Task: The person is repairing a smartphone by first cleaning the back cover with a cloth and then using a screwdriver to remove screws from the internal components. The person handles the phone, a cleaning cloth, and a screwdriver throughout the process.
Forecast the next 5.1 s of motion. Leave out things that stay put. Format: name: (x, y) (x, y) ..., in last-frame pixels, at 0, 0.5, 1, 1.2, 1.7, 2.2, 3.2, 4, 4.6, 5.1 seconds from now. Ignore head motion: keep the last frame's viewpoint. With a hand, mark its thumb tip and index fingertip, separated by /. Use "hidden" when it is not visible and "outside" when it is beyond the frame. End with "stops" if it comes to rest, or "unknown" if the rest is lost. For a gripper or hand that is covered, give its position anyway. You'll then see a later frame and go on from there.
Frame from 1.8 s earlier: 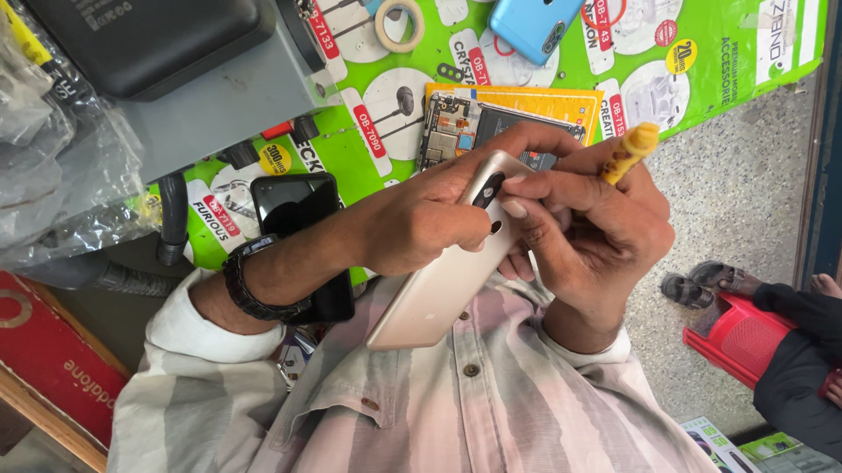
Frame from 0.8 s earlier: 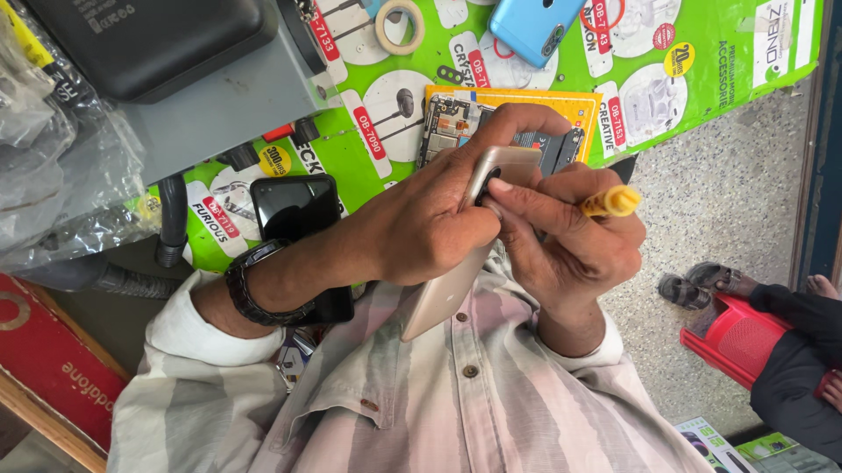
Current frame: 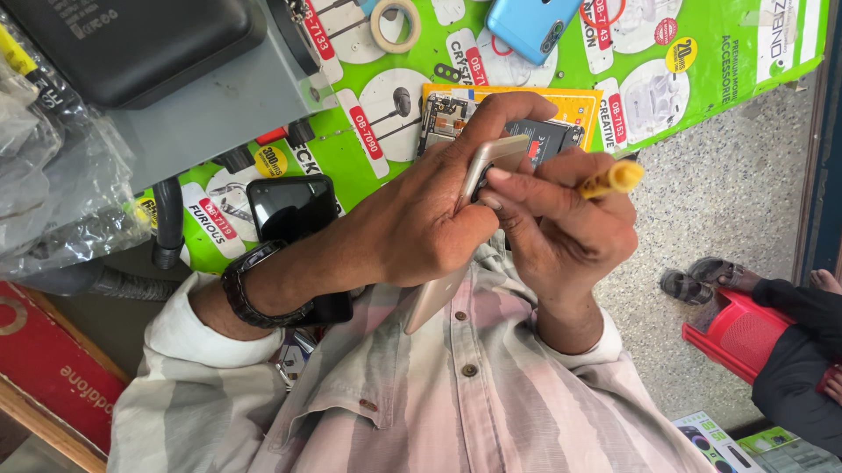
gold phone back cover: (460, 250) (465, 245) (462, 245) (460, 244) (461, 241) (463, 225) (467, 210) (462, 213) (455, 240) (470, 252)
yellow screwdriver: (603, 184) (606, 167) (611, 175) (598, 200) (602, 179) (595, 158) (597, 196) (578, 180) (582, 206) (679, 215)
left hand: (478, 210)/(537, 105) (479, 210)/(535, 106) (482, 211)/(534, 104) (474, 213)/(535, 101) (473, 213)/(533, 105) (477, 217)/(536, 102) (475, 224)/(529, 99) (478, 214)/(533, 103) (470, 225)/(545, 126) (459, 245)/(565, 154)
right hand: (485, 191)/(506, 171) (486, 189)/(506, 176) (487, 189)/(515, 166) (482, 191)/(505, 170) (485, 193)/(503, 180) (481, 198)/(503, 184) (483, 203)/(519, 222) (477, 197)/(495, 174) (472, 198)/(492, 182) (564, 216)/(584, 204)

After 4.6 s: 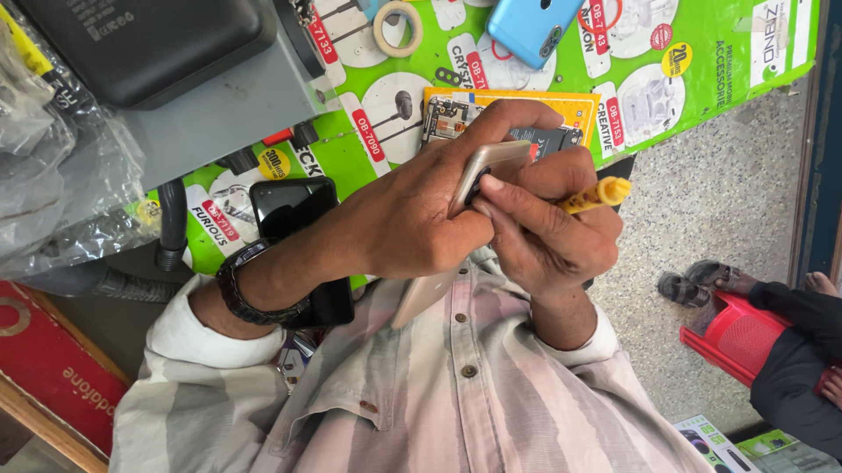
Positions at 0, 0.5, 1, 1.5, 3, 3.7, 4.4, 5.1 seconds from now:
gold phone back cover: (458, 239) (473, 251) (437, 153) (462, 179) (478, 184) (502, 204) (488, 204) (486, 198)
yellow screwdriver: (585, 200) (681, 206) (707, 38) (606, 67) stops
small black camera lens cover: (447, 76) (447, 76) hidden hidden (596, 78) (512, 151) (468, 161) (478, 171)
left hand: (472, 224)/(547, 127) (462, 243)/(566, 154) (376, 24)/(494, 49) outside/(506, 71) (417, 40)/(511, 81) (462, 110)/(516, 112) (468, 110)/(517, 112) (464, 126)/(520, 106)
right hand: (474, 198)/(494, 182) (566, 215)/(585, 204) (694, 64)/(725, 20) (535, 90)/(537, 60) (595, 87)/(602, 80) (526, 149)/(569, 145) (500, 164)/(549, 186) (497, 180)/(540, 188)

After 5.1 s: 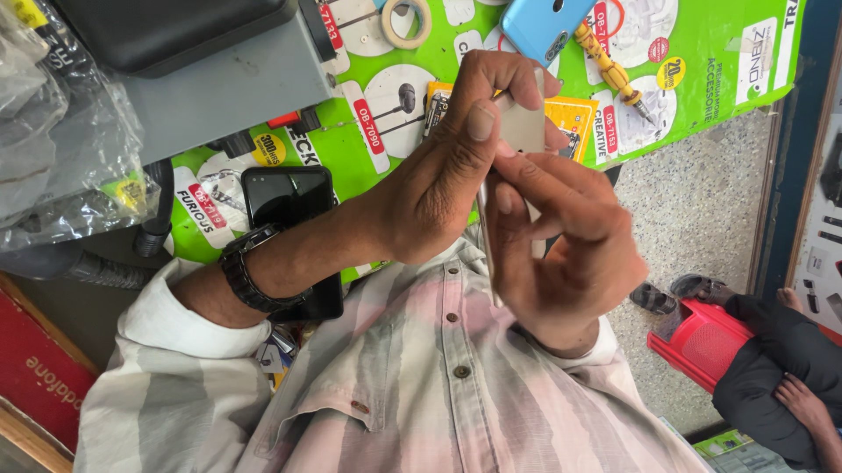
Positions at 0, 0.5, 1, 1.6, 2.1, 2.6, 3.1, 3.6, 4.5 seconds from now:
gold phone back cover: (492, 197) (506, 231) (504, 232) (500, 236) (478, 244) (474, 243) (479, 245) (480, 245) (471, 239)
small black camera lens cover: (499, 165) (501, 176) (498, 182) (504, 179) (517, 183) (516, 192) (515, 200) (521, 198) (517, 183)
left hand: (479, 122)/(530, 106) (485, 135)/(550, 147) (498, 121)/(545, 155) (491, 118)/(573, 105) (520, 137)/(540, 100) (530, 143)/(536, 118) (529, 136)/(546, 119) (533, 141)/(548, 123) (518, 102)/(558, 126)
right hand: (502, 180)/(547, 189) (492, 196)/(559, 163) (496, 199)/(522, 165) (565, 157)/(591, 148) (510, 207)/(524, 144) (512, 211)/(527, 156) (526, 203)/(530, 158) (525, 206)/(527, 166) (527, 193)/(526, 172)

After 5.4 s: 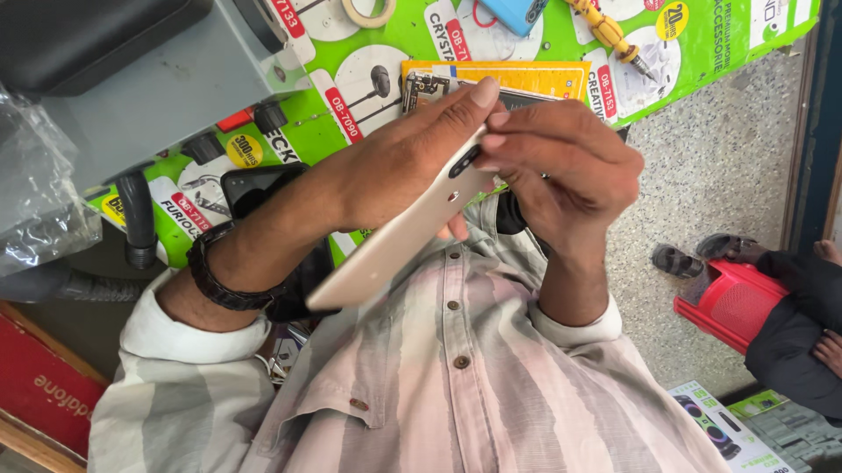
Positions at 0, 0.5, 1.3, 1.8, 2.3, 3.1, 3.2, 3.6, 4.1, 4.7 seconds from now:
gold phone back cover: (414, 230) (410, 248) (450, 233) (496, 163) (486, 167) (488, 170) (487, 170) (468, 220) (464, 223) (450, 219)
small black camera lens cover: (464, 162) hidden hidden hidden hidden hidden hidden (467, 193) (468, 183) (438, 141)
left hand: (471, 83)/(500, 143) (479, 78)/(487, 192) (494, 112)/(551, 134) (457, 187)/(556, 123) (473, 228)/(548, 121) (459, 211)/(547, 113) (467, 212)/(550, 114) (456, 137)/(552, 135) (456, 117)/(556, 135) (392, 38)/(549, 109)
right hand: (483, 153)/(496, 139) (469, 175)/(470, 156) (500, 179)/(634, 179) (488, 202)/(628, 243) (479, 206)/(628, 246) (486, 211)/(616, 260) (486, 210)/(617, 261) (460, 218)/(509, 179) (477, 197)/(501, 193) (660, 73)/(677, 78)

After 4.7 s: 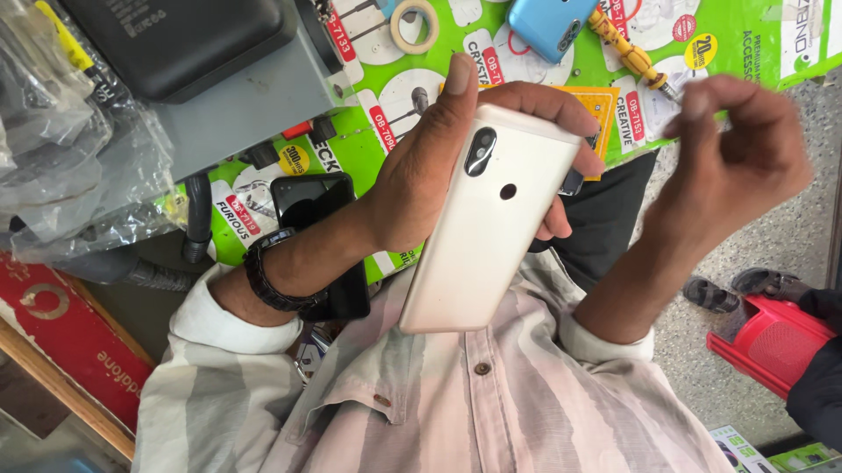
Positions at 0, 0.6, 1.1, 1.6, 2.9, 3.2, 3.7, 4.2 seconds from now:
gold phone back cover: (487, 221) (488, 218) (487, 216) (489, 223) (463, 246) (448, 259) (443, 264) (459, 250)
small black camera lens cover: (480, 151) (490, 155) (494, 160) (500, 172) (516, 188) stops
left hand: (449, 62)/(582, 127) (476, 74)/(578, 135) (485, 80)/(583, 126) (500, 96)/(587, 135) (547, 124)/(556, 185) (555, 138)/(528, 204) (557, 143)/(527, 198) (551, 129)/(539, 203)
right hand: (690, 99)/(707, 104) (728, 57)/(767, 58) (756, 99)/(767, 80) (747, 116)/(750, 78) (548, 207)/(537, 140) (536, 211)/(528, 155) (532, 210)/(534, 165) (544, 220)/(526, 147)

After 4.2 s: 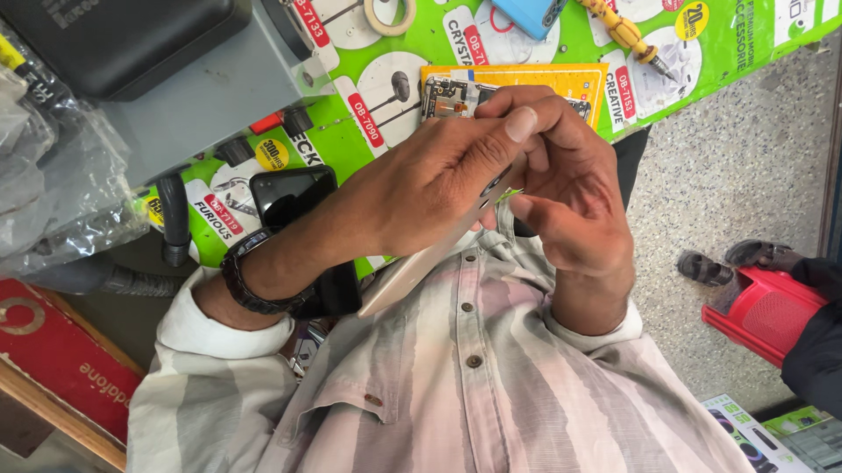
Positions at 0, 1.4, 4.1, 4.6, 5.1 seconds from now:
gold phone back cover: (437, 247) (450, 246) (464, 160) (463, 153) (469, 151)
opened phone body with exposed battery: (495, 113) (495, 113) (471, 169) (469, 162) (473, 158)
small black camera lens cover: (493, 185) (499, 182) (418, 177) stops
left hand: (526, 117)/(520, 194) (509, 107)/(539, 204) (416, 198)/(412, 95) stops
right hand: (524, 212)/(503, 135) (580, 157)/(527, 131) (509, 202)/(494, 166) (508, 198)/(493, 161) (505, 195)/(498, 156)

